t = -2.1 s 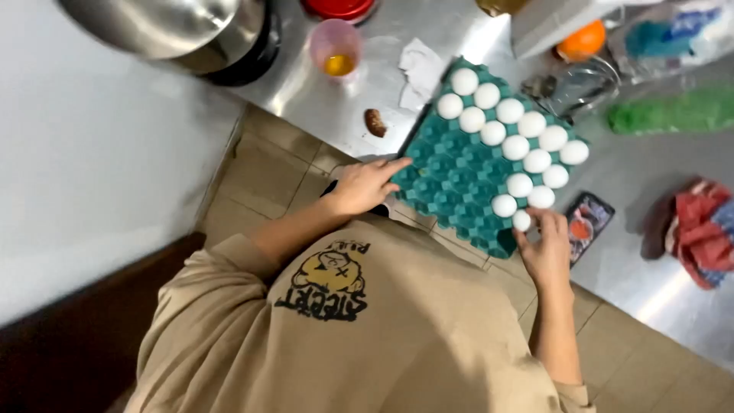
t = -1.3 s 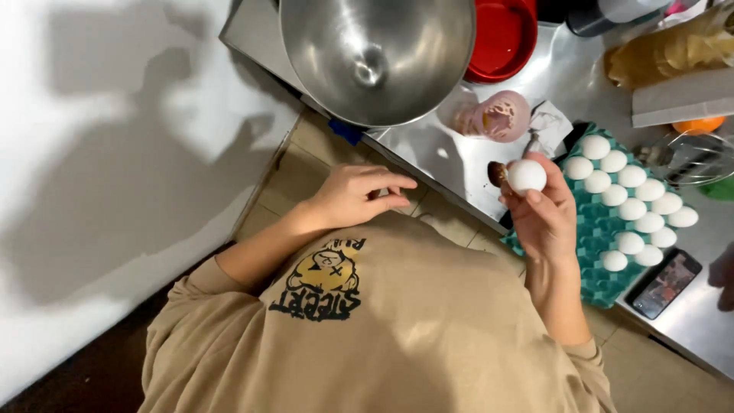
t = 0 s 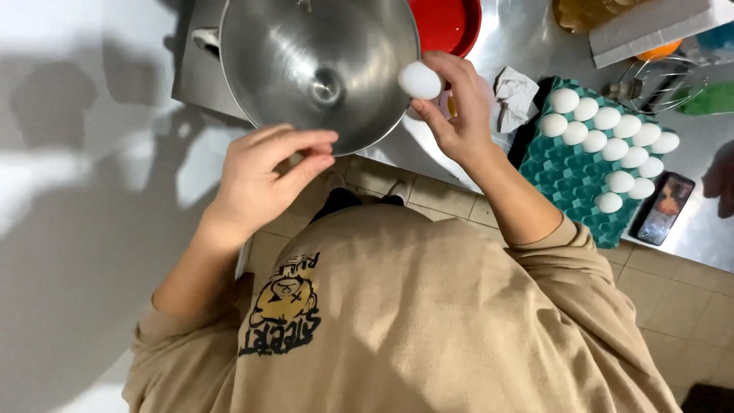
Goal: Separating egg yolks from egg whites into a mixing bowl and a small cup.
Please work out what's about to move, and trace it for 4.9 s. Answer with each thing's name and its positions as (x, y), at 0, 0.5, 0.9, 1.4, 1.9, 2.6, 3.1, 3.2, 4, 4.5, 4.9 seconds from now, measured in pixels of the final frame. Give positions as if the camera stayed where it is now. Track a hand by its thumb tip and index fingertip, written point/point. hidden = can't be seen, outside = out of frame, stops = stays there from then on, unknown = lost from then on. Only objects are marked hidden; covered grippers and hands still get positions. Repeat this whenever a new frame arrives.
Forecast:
white egg: (420, 80) (424, 53) (386, 62) (354, 60) (334, 59) (329, 57) (324, 61) (328, 62) (346, 61) stops
left hand: (329, 158)/(330, 134) (374, 92)/(384, 48) (384, 87)/(387, 32) (354, 73)/(347, 39) (337, 71)/(333, 43) (330, 66)/(328, 39) (323, 62)/(316, 32) (321, 63)/(319, 35) (298, 91)/(309, 38) (328, 102)/(309, 63) (335, 102)/(311, 64)
right hand: (411, 102)/(429, 60) (415, 78)/(436, 29) (406, 58)/(397, 45) (362, 77)/(358, 37) (346, 80)/(341, 46) (346, 75)/(340, 48) (349, 78)/(334, 49) (353, 80)/(335, 50) (370, 70)/(350, 39) (375, 75)/(362, 36) (366, 80)/(359, 38)

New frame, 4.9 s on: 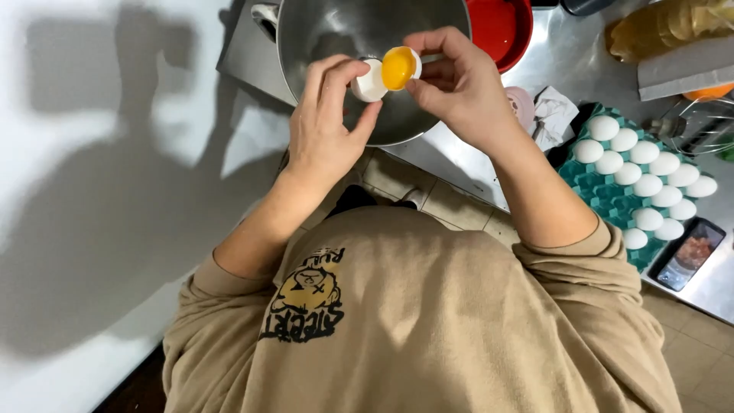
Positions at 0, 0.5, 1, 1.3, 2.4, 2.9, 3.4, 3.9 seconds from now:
white egg: (397, 69) (382, 77) (352, 82) (356, 82) (396, 88) (397, 89) (410, 73) (429, 55)
left hand: (377, 104)/(362, 65) (372, 109)/(356, 69) (359, 105)/(344, 66) (360, 105)/(351, 62) (369, 100)/(391, 63) (351, 98)/(376, 57) (375, 115)/(391, 59) (382, 132)/(405, 85)
right hand: (411, 87)/(410, 45) (399, 96)/(397, 48) (425, 79)/(399, 50) (436, 80)/(413, 43) (402, 114)/(411, 69) (402, 114)/(408, 72) (416, 98)/(427, 53) (429, 80)/(447, 40)

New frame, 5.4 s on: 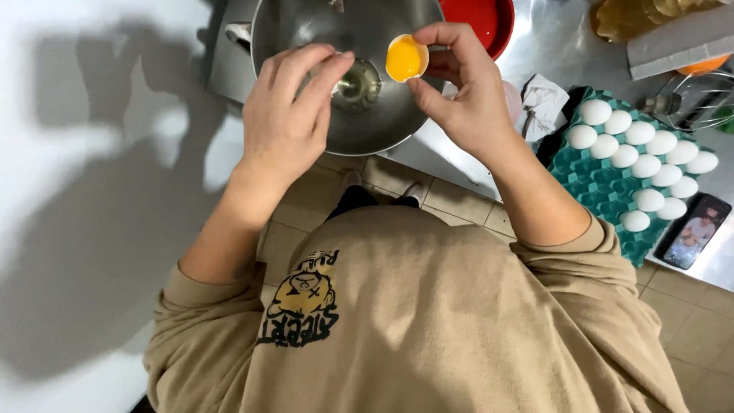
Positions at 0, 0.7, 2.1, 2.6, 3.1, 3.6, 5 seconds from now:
white egg: (406, 59) (402, 69) hidden hidden (518, 129) (481, 170) (446, 182)
white egg: (635, 220) (635, 220) (635, 220) (635, 220) (635, 220) (635, 220) (567, 183)
left hand: (324, 90)/(347, 58) (315, 93)/(336, 79) (321, 111)/(347, 97) (331, 137)/(358, 109) (390, 138)/(409, 99) (482, 186)/(502, 151) (391, 141)/(393, 113)
right hand: (411, 84)/(421, 39) (414, 93)/(426, 47) (492, 131)/(496, 113) (495, 151)/(506, 111) (521, 149)/(543, 119) (499, 196)/(522, 160) (579, 187)/(583, 172)

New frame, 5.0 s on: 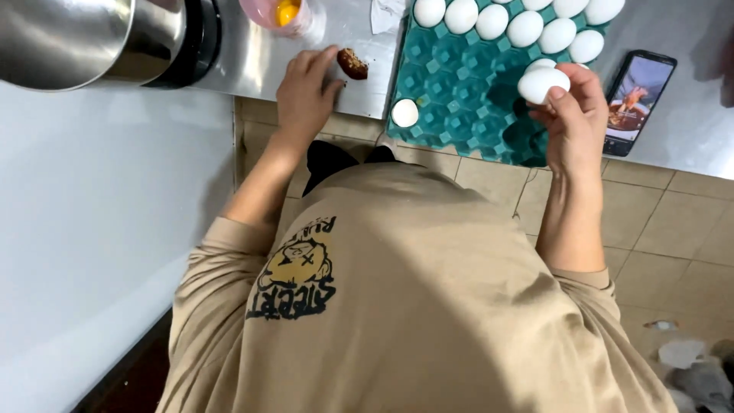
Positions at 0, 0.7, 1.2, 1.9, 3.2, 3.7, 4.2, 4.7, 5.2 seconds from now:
white egg: (544, 86) (524, 85) (502, 85) (523, 103) (513, 95) (502, 79) outside outside outside
brown piece of pastry: (352, 64) (352, 71) (427, 282) hidden (385, 80) (558, 95) stops
left hand: (339, 83)/(331, 48) (350, 80)/(344, 51) (386, 267)/(394, 247) outside (364, 84)/(368, 59) (351, 136)/(352, 115) (266, 139)/(255, 120) (255, 115)/(249, 100) (274, 91)/(270, 71)
right hand: (556, 88)/(562, 68) (536, 87)/(542, 67) (515, 87)/(513, 63) (531, 107)/(534, 83) (511, 100)/(508, 75) (488, 88)/(488, 56) (366, 19)/outside outside (404, 23)/outside

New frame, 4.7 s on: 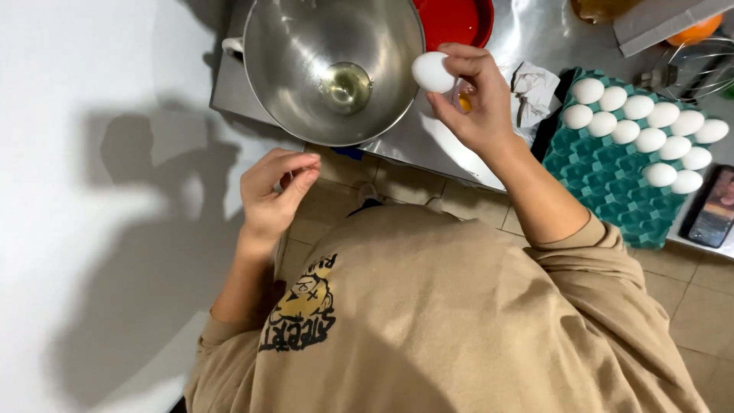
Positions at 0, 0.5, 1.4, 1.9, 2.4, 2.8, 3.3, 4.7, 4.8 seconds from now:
white egg: (434, 72) (438, 92) (355, 87) (357, 97) (349, 112) (345, 116) (345, 118) (365, 106) (362, 106)
left hand: (315, 170)/(313, 159) (333, 153)/(333, 139) (355, 101)/(350, 62) (354, 108)/(351, 78) (347, 118)/(345, 92) (345, 121)/(340, 97) (341, 120)/(343, 95) (355, 109)/(352, 81) (351, 108)/(350, 81)
right hand: (430, 95)/(453, 65) (432, 111)/(457, 90) (362, 108)/(363, 67) (370, 119)/(370, 79) (354, 133)/(358, 92) (349, 136)/(357, 94) (349, 136)/(351, 93) (384, 113)/(373, 86) (385, 114)/(373, 87)

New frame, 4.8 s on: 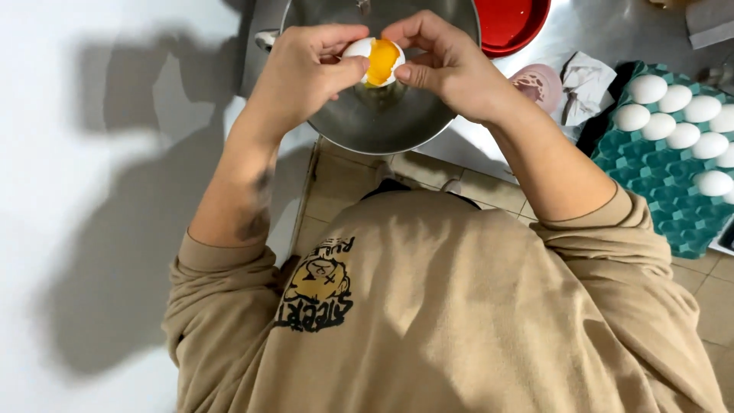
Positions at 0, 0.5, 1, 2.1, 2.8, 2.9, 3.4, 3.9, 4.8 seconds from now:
white egg: (374, 62) (391, 64) (390, 70) (404, 78) (371, 85) (367, 82) (368, 81) (381, 81) (397, 81)
left hand: (361, 62)/(363, 31) (335, 75)/(340, 31) (351, 114)/(355, 62) (379, 110)/(372, 70) (377, 107)/(362, 73) (375, 107)/(359, 72) (371, 104)/(358, 61) (371, 104)/(365, 56) (351, 99)/(361, 50)
right hand: (398, 73)/(388, 41) (409, 75)/(398, 41) (412, 78)/(401, 42) (413, 96)/(410, 55) (421, 95)/(412, 51) (431, 87)/(420, 50) (425, 98)/(410, 61) (414, 104)/(407, 62) (407, 104)/(412, 64)

